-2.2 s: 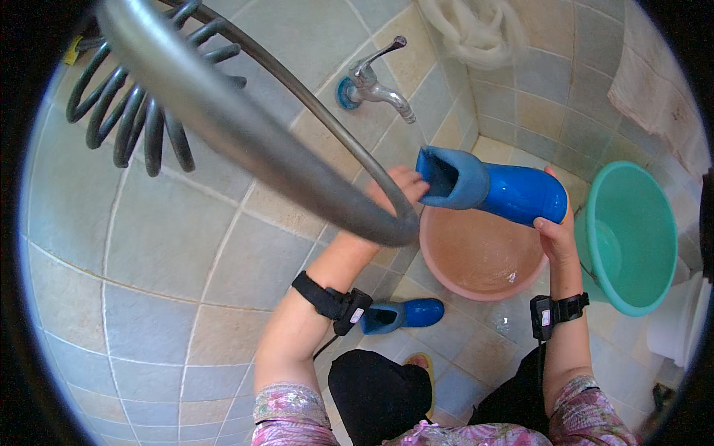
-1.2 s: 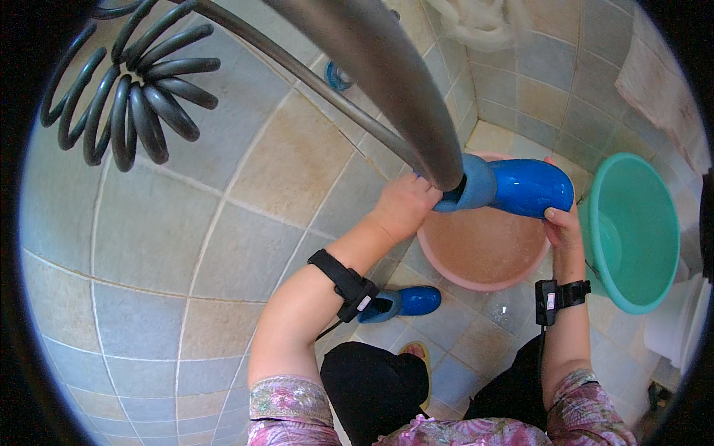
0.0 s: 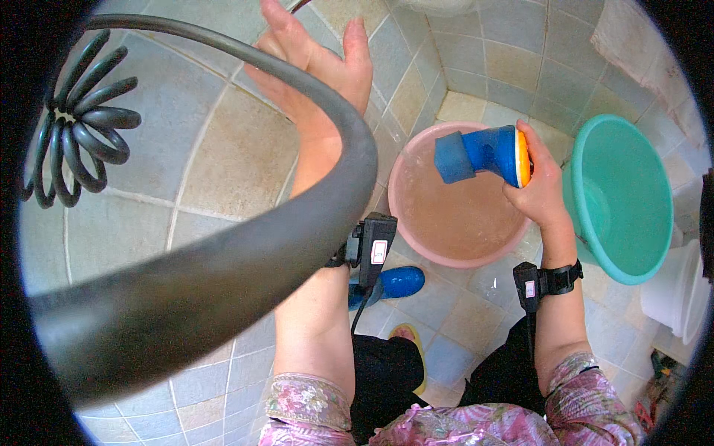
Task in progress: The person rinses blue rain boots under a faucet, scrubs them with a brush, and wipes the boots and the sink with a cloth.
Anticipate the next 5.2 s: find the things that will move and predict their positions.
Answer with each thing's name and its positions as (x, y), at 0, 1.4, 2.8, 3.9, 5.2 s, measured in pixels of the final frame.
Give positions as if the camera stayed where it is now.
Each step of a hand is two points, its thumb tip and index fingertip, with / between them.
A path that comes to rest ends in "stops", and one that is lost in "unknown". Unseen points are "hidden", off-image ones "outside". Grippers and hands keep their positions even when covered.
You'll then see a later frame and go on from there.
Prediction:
blue rain boot: (485, 155) (480, 200) (472, 168) (618, 128) (703, 247)
blue rain boot: (393, 284) (425, 258) (435, 188) (574, 123) (690, 200)
left hand: (369, 25)/outside (422, 275)/(421, 265) (437, 184)/(442, 182) (577, 113)/(571, 115) (691, 203)/(686, 202)
right hand: (513, 176)/(522, 125) (494, 199)/(495, 184) (492, 164)/(494, 152) (639, 131)/(630, 128) unknown

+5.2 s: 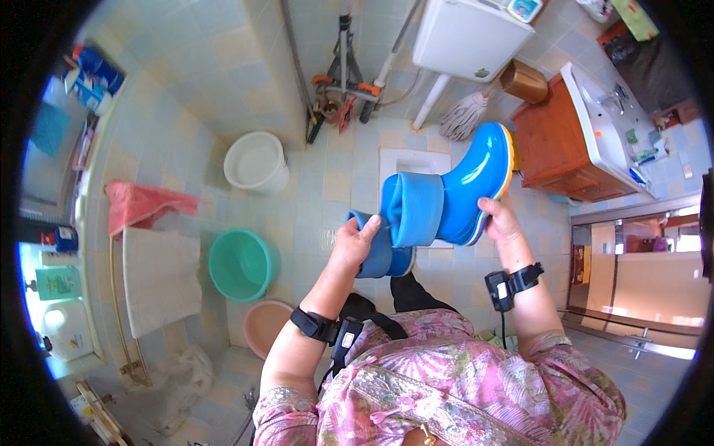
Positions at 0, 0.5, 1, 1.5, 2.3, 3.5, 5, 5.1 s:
blue rain boot: (455, 195) (484, 141) (508, 137) (560, 202) (623, 229) (667, 182) (656, 142) (657, 140)
blue rain boot: (377, 251) (302, 233) (292, 233) (396, 129) (425, 73) (578, 120) (578, 148) (578, 148)
left hand: (379, 222)/(376, 223) (305, 249)/(301, 246) (290, 234)/(289, 239) (381, 108)/(401, 112) (517, 83)/(525, 88) (636, 123)/(638, 122) (651, 131)/(650, 128) (654, 127)/(652, 125)
right hand: (481, 201)/(475, 172) (493, 166)/(513, 120) (511, 161)/(537, 127) (562, 211)/(586, 195) (629, 238)/(634, 232) (675, 198)/(671, 185) (661, 134)/(652, 134) (661, 133)/(652, 133)

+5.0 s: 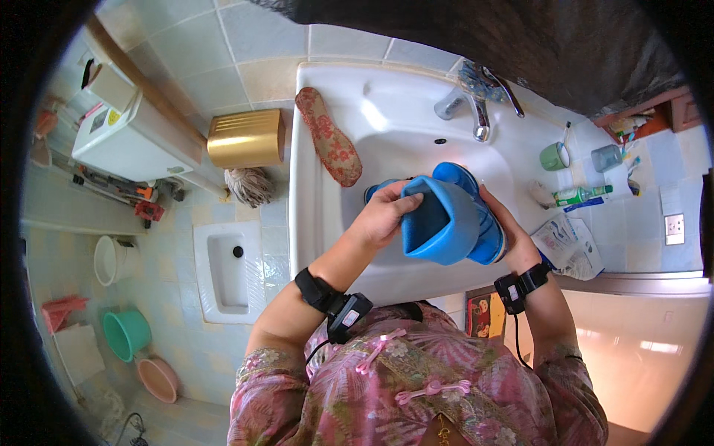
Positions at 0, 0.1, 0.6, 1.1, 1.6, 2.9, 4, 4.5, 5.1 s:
blue rain boot: (453, 215) (462, 207) (444, 202) (453, 229) (442, 187) (462, 167) (459, 175) (454, 178) (460, 173)
orange scrub brush: (421, 158) (421, 158) (442, 171) (429, 184) (477, 179) (502, 180) (464, 220) (464, 221) (456, 200)
left hand: (421, 201)/(431, 186) (428, 188)/(435, 178) (402, 206)/(402, 194) (431, 257)/(423, 241) (439, 196)/(413, 185) (461, 207)/(437, 176) (459, 177)/(469, 181) stops
right hand: (483, 184)/(453, 192) (488, 177)/(459, 185) (488, 180)/(482, 173) (479, 188)/(478, 185) (520, 199)/(515, 186) (572, 234)/(574, 214) (503, 245)/(494, 229) (499, 236)/(488, 225) (495, 218)/(484, 200)

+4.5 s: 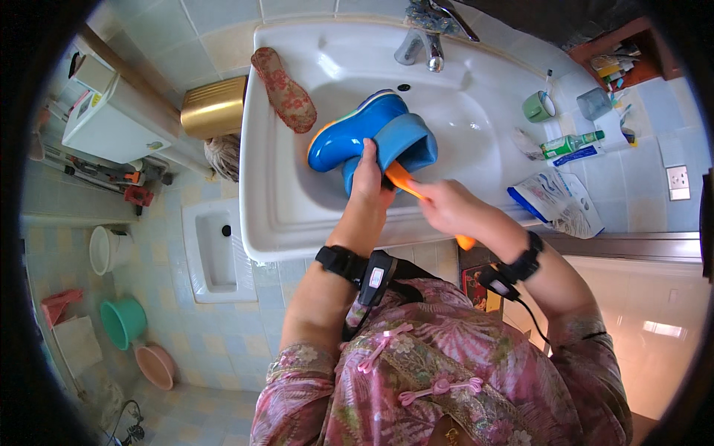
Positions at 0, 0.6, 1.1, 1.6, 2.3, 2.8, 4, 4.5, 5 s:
blue rain boot: (370, 134) (379, 129) (376, 128) (374, 125) (371, 132) (390, 109) (410, 137) (407, 136) (399, 138)
orange scrub brush: (411, 187) (408, 161) (416, 166) (421, 182) (412, 167) (440, 185) (431, 195) (427, 185) (435, 165)
left hand: (369, 140)/(389, 143) (373, 138)/(393, 139) (365, 134)/(387, 133) (359, 132)/(384, 128) (373, 134)/(388, 138) (382, 131)/(373, 136) (386, 144)/(403, 161) (380, 144)/(402, 140) (373, 148)/(391, 143)
right hand: (422, 202)/(408, 187) (421, 179)/(408, 158) (440, 189)/(427, 168) (422, 175)/(406, 168) (436, 186)/(420, 168) (444, 190)/(426, 176) (429, 197)/(419, 182) (440, 204)/(432, 190) (459, 194)/(456, 182)

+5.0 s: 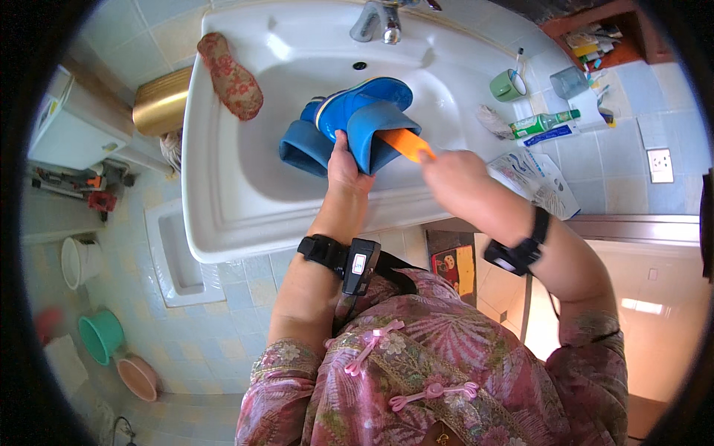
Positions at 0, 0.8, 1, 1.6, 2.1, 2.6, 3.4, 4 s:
orange scrub brush: (409, 146) (414, 166) (416, 170) (436, 197) (483, 170) (411, 171) (414, 166) (461, 138)
left hand: (338, 130)/(358, 124) (353, 135)/(372, 133) (347, 134)/(366, 132) (356, 131)/(374, 130) (340, 131)/(363, 122) (339, 137)/(362, 127) (349, 134)/(365, 130) (386, 143)/(348, 141)
right hand: (437, 177)/(433, 164) (418, 161)/(412, 149) (457, 193)/(457, 193) (419, 162)/(419, 160) (517, 195)/(508, 164) (475, 187)/(461, 169) (440, 176)/(429, 160) (475, 183)/(466, 166)

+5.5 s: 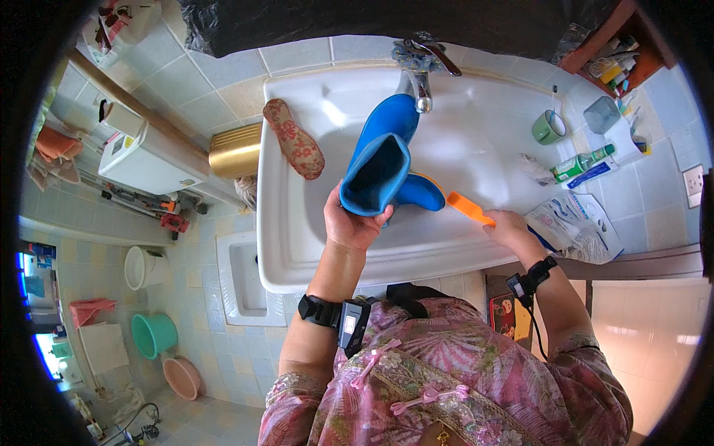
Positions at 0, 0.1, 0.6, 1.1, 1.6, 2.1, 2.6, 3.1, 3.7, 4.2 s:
blue rain boot: (380, 154) (371, 160) (380, 189) (449, 205) (515, 226) (516, 221) (487, 196) (491, 205) (437, 199) (395, 188)
blue rain boot: (416, 192) (416, 192) (416, 192) (416, 192) (416, 192) (416, 192) (381, 195) (392, 178) (409, 169) (363, 159)
orange scrub brush: (472, 210) (463, 206) (468, 201) (468, 201) (468, 201) (468, 201) (468, 201) (468, 201) (468, 201) (445, 190)
left hand: (342, 183)/(364, 171) (332, 190)/(355, 177) (323, 217)/(351, 207) (373, 201)/(419, 207) (442, 195)/(480, 228) (447, 198)/(480, 226) (378, 240)/(372, 222) (390, 199)/(388, 172) (389, 177)/(383, 185) (363, 188)/(357, 181)
right hand: (487, 229)/(486, 214) (486, 225)/(484, 209) (448, 176)/(441, 166) (512, 207)/(510, 145) (591, 222)/(595, 188) (574, 196)/(577, 160) (508, 210)/(520, 158) (526, 202)/(529, 177) (470, 176)/(457, 171) (471, 190)/(470, 175)

